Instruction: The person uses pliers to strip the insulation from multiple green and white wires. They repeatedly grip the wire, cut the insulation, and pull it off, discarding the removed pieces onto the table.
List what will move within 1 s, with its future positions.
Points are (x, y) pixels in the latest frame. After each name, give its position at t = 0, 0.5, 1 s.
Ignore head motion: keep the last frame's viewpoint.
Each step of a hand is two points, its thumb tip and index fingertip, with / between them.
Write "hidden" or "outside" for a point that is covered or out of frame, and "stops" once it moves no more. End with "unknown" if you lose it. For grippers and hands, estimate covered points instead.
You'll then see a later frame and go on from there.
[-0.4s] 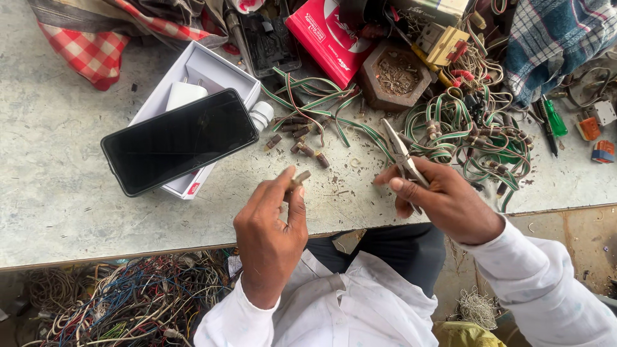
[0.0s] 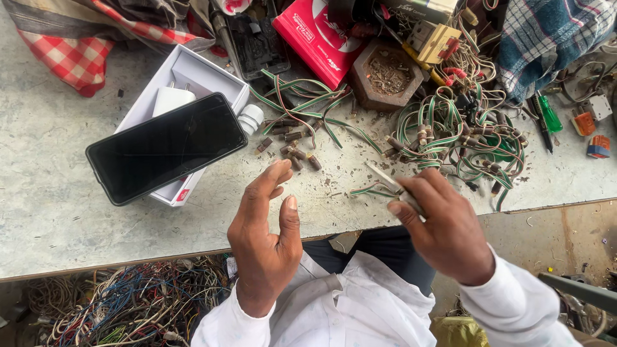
metal needle-nose pliers: (400, 190) (389, 162) (403, 160)
left hand: (290, 197)/(280, 164) (299, 209)/(286, 184) (341, 251)/(325, 261)
right hand: (389, 205)/(396, 183) (383, 171)/(402, 162) (369, 247)/(389, 220)

